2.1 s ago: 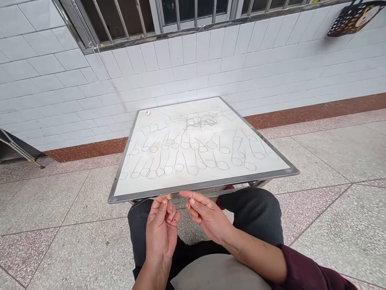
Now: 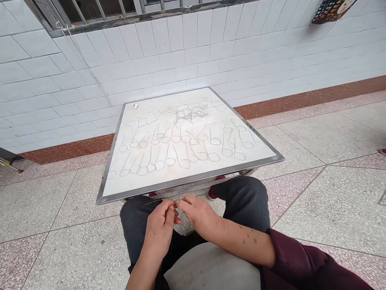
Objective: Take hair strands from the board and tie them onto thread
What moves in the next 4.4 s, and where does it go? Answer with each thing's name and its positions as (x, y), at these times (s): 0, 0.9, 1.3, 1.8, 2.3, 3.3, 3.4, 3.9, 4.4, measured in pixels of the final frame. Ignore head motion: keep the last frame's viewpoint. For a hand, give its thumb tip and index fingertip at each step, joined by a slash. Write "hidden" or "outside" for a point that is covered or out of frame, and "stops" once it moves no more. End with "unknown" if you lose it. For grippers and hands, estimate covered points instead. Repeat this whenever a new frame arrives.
thin dark wire strand: (171, 201) (168, 205) (167, 209) (173, 205) (179, 196) (161, 200) (162, 201) (163, 207) (166, 208)
left hand: (176, 206)/(179, 213) (177, 208)/(181, 217) (179, 211)/(185, 219) (177, 208)/(181, 222) (178, 210)/(184, 226) (166, 205)/(169, 197) (166, 206)/(171, 200) (168, 210)/(177, 215) (171, 211)/(179, 218)
right hand: (185, 211)/(180, 214) (182, 213)/(179, 218) (173, 210)/(172, 207) (174, 201)/(173, 203) (178, 183)/(181, 185) (177, 205)/(167, 204) (177, 205)/(168, 204) (178, 206)/(170, 208) (178, 207)/(170, 210)

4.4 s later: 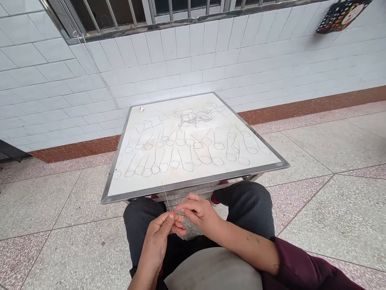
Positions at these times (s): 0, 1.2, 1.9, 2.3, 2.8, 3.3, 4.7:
thin dark wire strand: (171, 209) (169, 206) (182, 182) (205, 152) (188, 175) (188, 181) (192, 184)
left hand: (176, 212)/(183, 220) (174, 208)/(182, 218) (163, 201)/(170, 202) unknown
right hand: (182, 208)/(174, 211) (180, 206)/(174, 210) (192, 184)/(187, 184) (213, 154)/(208, 155) (200, 179)/(193, 179) (196, 184)/(190, 183) (196, 188)/(189, 183)

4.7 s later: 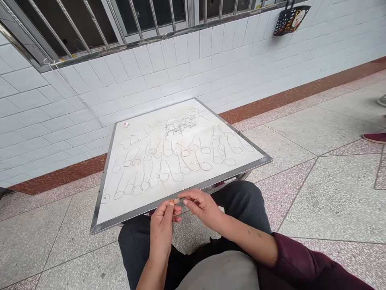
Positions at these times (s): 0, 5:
thin dark wire strand: (180, 199) (139, 125)
right hand: (184, 203)/(177, 198) (142, 125)/(141, 126)

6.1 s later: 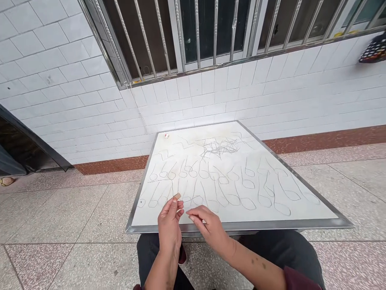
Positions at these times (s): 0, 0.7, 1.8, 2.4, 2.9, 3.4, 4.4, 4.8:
thin dark wire strand: (183, 211) (193, 214) (197, 223) (209, 242) (208, 244) (207, 237) (206, 234) (206, 222)
left hand: (177, 200)/(178, 197) (188, 212)/(187, 210) (203, 235)/(205, 244) (212, 243)/(217, 255) (215, 246)/(215, 263) (212, 238)/(212, 258) (211, 245)/(217, 260) (211, 245)/(218, 259)
right hand: (193, 215)/(186, 212) (211, 214)/(204, 213) (219, 240)/(207, 233) (221, 248)/(208, 247) (217, 250)/(206, 251) (215, 246)/(206, 247) (206, 228)/(206, 233) (207, 223)/(206, 228)

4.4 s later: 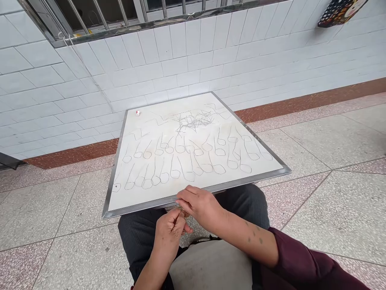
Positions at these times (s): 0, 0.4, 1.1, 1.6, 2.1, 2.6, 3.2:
thin dark wire strand: (180, 205) (179, 196) (183, 181) (160, 206) (164, 208) (169, 209) (174, 196)
left hand: (185, 214)/(190, 225) (184, 214)/(190, 224) (180, 214)/(189, 226) (162, 208)/(171, 217) (167, 213)/(173, 228) (167, 211)/(171, 226) (160, 205)/(168, 198)
right hand: (180, 200)/(180, 204) (180, 197)/(179, 201) (186, 170)/(187, 173) (172, 215)/(172, 210) (176, 209)/(174, 210) (179, 211)/(173, 209) (183, 197)/(180, 196)

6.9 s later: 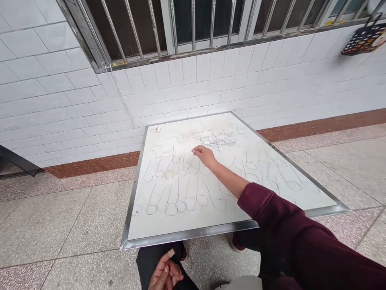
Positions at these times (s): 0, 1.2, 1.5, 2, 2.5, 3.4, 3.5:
thin dark wire strand: hidden (222, 187) (224, 187) (221, 201) (227, 214) (238, 234) (237, 235)
left hand: (168, 267)/(172, 254) (178, 265)/(182, 260) (201, 245)/(204, 248) (222, 215)/(215, 207) (231, 229)/(221, 218) (234, 246)/(231, 241) (233, 243)/(231, 243)
right hand: (194, 152)/(193, 154) (223, 198)/(221, 201) (226, 196)/(222, 198) (231, 211)/(224, 209) (246, 227)/(235, 221) (250, 242)/(246, 246) (249, 245)/(244, 245)

